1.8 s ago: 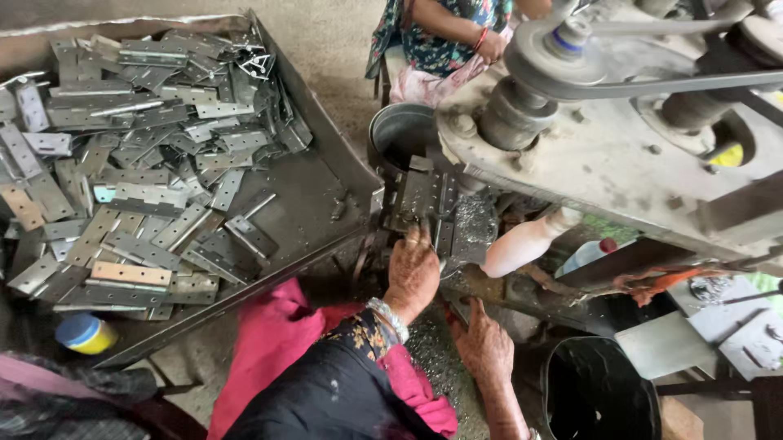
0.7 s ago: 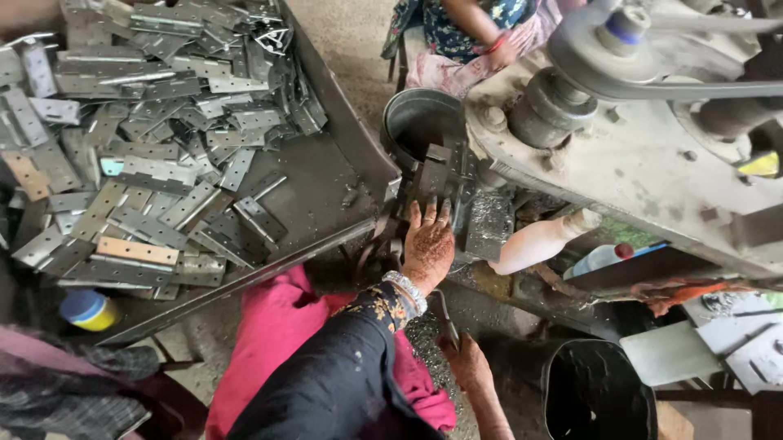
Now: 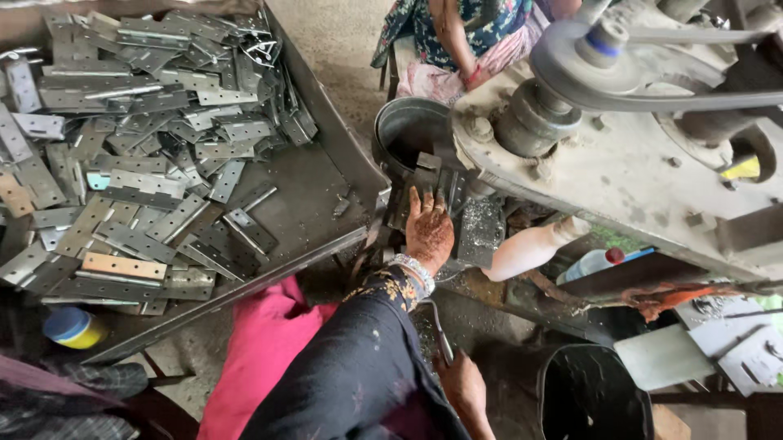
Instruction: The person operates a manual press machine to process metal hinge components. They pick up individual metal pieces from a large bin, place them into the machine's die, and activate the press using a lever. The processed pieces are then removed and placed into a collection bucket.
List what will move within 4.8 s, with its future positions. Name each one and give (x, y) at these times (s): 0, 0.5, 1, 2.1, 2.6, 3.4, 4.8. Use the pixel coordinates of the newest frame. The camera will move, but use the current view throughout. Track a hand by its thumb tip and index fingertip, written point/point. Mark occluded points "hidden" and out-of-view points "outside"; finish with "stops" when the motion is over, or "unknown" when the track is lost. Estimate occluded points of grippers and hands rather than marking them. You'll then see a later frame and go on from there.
metal press lever: (442, 337) (461, 326) (459, 321) (445, 326) (451, 328) (447, 320) (484, 355)
steel hinge: (438, 189) (441, 266) (436, 239) (439, 207) (440, 202) hidden hidden
steel hinge: (253, 198) (253, 198) (253, 198) (253, 198) (253, 198) (281, 213) (476, 290)
left hand: (448, 219)/(446, 203) (429, 275)/(437, 264) (448, 267)/(442, 243) (447, 240)/(442, 225) (446, 230)/(443, 215) (290, 208)/(276, 197) (474, 286)/(464, 269)
right hand: (441, 348)/(459, 353) (467, 305)/(492, 296) (461, 334)/(476, 330) (451, 349)/(461, 348) (453, 344)/(471, 349) (470, 309)/(482, 304) (469, 316)/(486, 290)

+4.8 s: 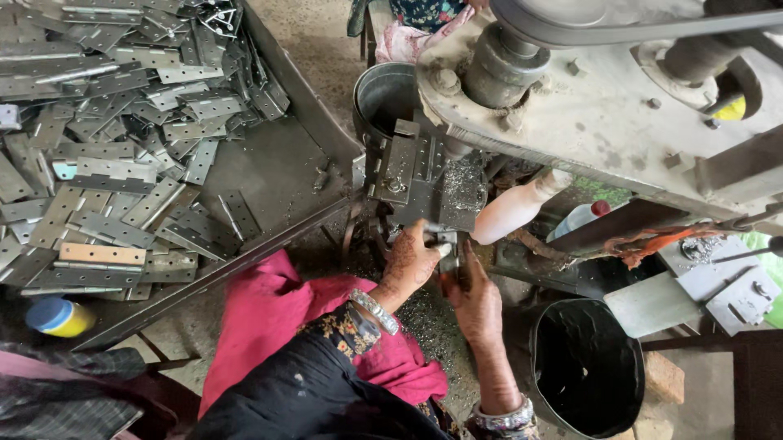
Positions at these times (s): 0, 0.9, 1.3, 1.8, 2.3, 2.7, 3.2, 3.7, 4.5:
steel hinge: (445, 248) (461, 255) (460, 257) (461, 265) (398, 227) (297, 234) (334, 247) (354, 245) (354, 241)
left hand: (450, 248)/(440, 232) (463, 263)/(451, 254) (470, 262)/(451, 254) (464, 258)/(449, 248) (401, 234)/(404, 240) (262, 251)/(264, 245) (318, 249)/(325, 244) (343, 242)/(346, 229) (354, 249)/(345, 230)
right hand: (448, 278)/(464, 252) (467, 274)/(463, 261) (464, 276)/(458, 273) (477, 279)/(474, 258) (405, 268)/(413, 219) (305, 246)/(307, 208) (356, 260)/(352, 236) (361, 266)/(371, 231) (359, 272)/(374, 232)

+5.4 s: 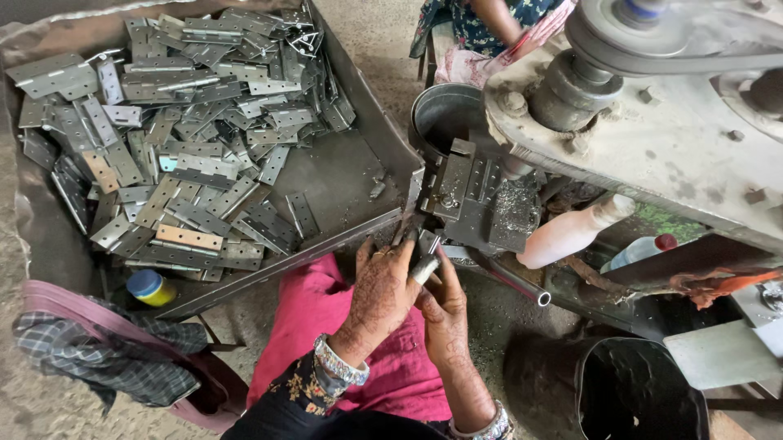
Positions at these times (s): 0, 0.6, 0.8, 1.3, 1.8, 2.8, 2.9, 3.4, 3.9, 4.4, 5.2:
metal press lever: (510, 277) (510, 277) (510, 277) (510, 277) (494, 291) (484, 324) (488, 323) (496, 314) (489, 310) (547, 296) (536, 278)
steel hinge: (426, 253) (426, 266) (431, 271) (474, 225) (470, 206) (475, 199) (478, 200) (484, 199) (483, 181) (468, 228) (474, 214)
left hand: (421, 270)/(412, 239) (419, 270)/(415, 259) (416, 267)/(419, 254) (468, 217)/(470, 204) (475, 237)/(473, 219) (483, 234)/(483, 215) (484, 230)/(482, 216) (487, 221)/(484, 209) (490, 206)/(487, 194) (463, 254)/(475, 234) (483, 242)/(480, 219)
right hand: (420, 293)/(440, 247) (435, 302)/(447, 260) (452, 295)/(457, 255) (511, 264)/(527, 238) (505, 305)/(512, 299) (483, 334)/(495, 344) (485, 333)/(495, 347) (490, 329)/(505, 337) (486, 336)/(498, 346) (511, 295)/(526, 289) (515, 288)/(526, 283)

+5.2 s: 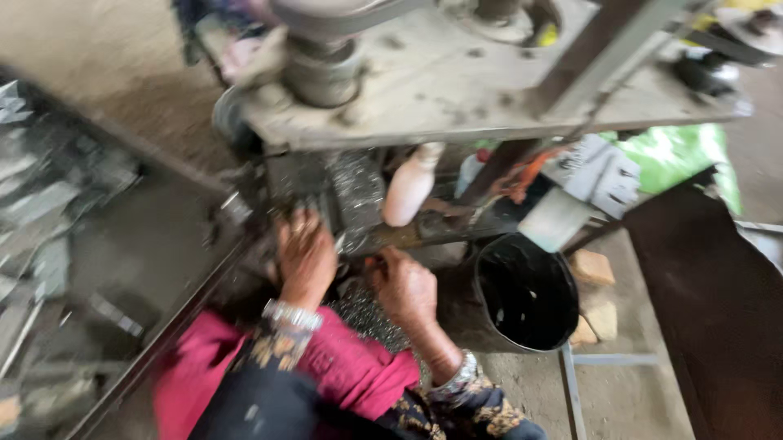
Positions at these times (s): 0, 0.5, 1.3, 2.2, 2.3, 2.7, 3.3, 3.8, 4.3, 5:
metal press lever: (365, 266) (384, 298) (367, 293) (380, 293) (378, 293) (381, 292) (383, 305) (368, 301) (357, 294) (367, 288)
steel hinge: (312, 218) (326, 209) (309, 204) (314, 189) (310, 191) (313, 187) (190, 288) hidden hidden hidden
dark steel hinge: (119, 312) (119, 312) (119, 312) (119, 312) (119, 312) (119, 312) (119, 312) (145, 299) (127, 294) (330, 236)
left hand: (334, 239)/(321, 219) (349, 230)/(329, 215) (333, 226)/(312, 207) (332, 211)/(324, 201) (328, 211)/(319, 198) (331, 214)/(324, 202) (218, 295)/(212, 288) (198, 285)/(138, 276) (176, 288)/(137, 289) (338, 259)/(337, 237)
right hand: (376, 270)/(384, 260) (384, 312)/(401, 306) (369, 306)/(388, 311) (378, 303)/(392, 305) (385, 300)/(396, 303) (388, 300)/(400, 303) (385, 280)/(397, 276) (379, 272)/(390, 264) (368, 275)/(378, 268) (374, 274)/(386, 267)

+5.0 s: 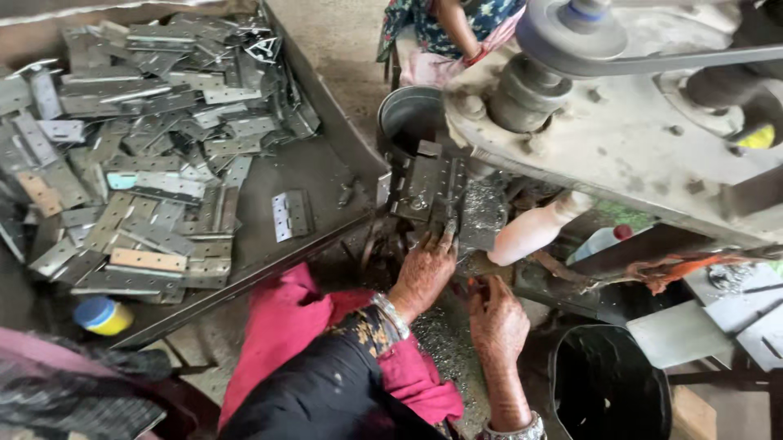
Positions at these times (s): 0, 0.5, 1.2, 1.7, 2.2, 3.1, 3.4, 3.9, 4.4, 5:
metal press lever: (462, 291) (459, 285) (454, 304) (454, 303) (451, 315) (469, 297) (475, 300) (462, 299) (457, 300) (454, 303)
dark steel hinge: (443, 232) (430, 210) (436, 202) (442, 193) (439, 183) (451, 249) (460, 205) (449, 207) (445, 188) (436, 186)
left hand: (443, 255)/(450, 236) (447, 240)/(443, 212) (447, 231)/(438, 216) (450, 228)/(442, 215) (449, 214)/(446, 193) (441, 258)/(448, 249) (467, 237)/(467, 226) (453, 239)/(446, 232) (455, 222)/(447, 208) (446, 219)/(442, 205)
right hand: (472, 281)/(483, 281) (460, 294)/(474, 279) (459, 319)/(468, 321) (455, 325)/(468, 337) (450, 321)/(460, 328) (486, 291)/(505, 273) (483, 296)/(498, 285) (468, 304)/(489, 299) (461, 322)/(467, 330) (453, 324)/(466, 326)

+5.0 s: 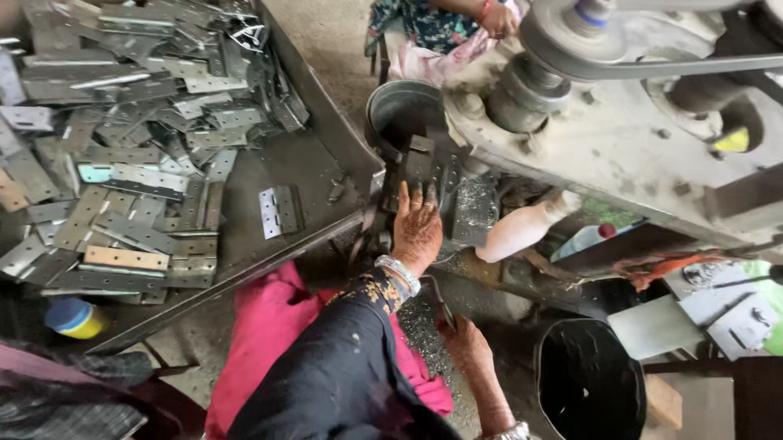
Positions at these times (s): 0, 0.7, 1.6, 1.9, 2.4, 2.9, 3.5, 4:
metal press lever: (443, 308) (438, 319) (449, 295) (452, 291) (456, 300) (445, 314) (444, 319) (442, 327)
shiny steel hinge: (280, 210) (280, 210) (275, 230) (297, 213) (433, 225) (429, 212) (430, 208) (431, 200)
left hand: (437, 225)/(434, 211) (436, 216)/(433, 203) (285, 232)/(274, 217) (320, 222)/(318, 213) (445, 257)/(433, 225) (441, 238)/(432, 223) (438, 234)/(432, 220) (436, 234)/(434, 220)
right hand: (441, 328)/(453, 331) (438, 332)/(452, 341) (466, 285)/(475, 282) (458, 297)/(469, 290) (455, 307)/(470, 286) (447, 327)/(454, 331) (444, 338)/(455, 344) (442, 339)/(450, 353)

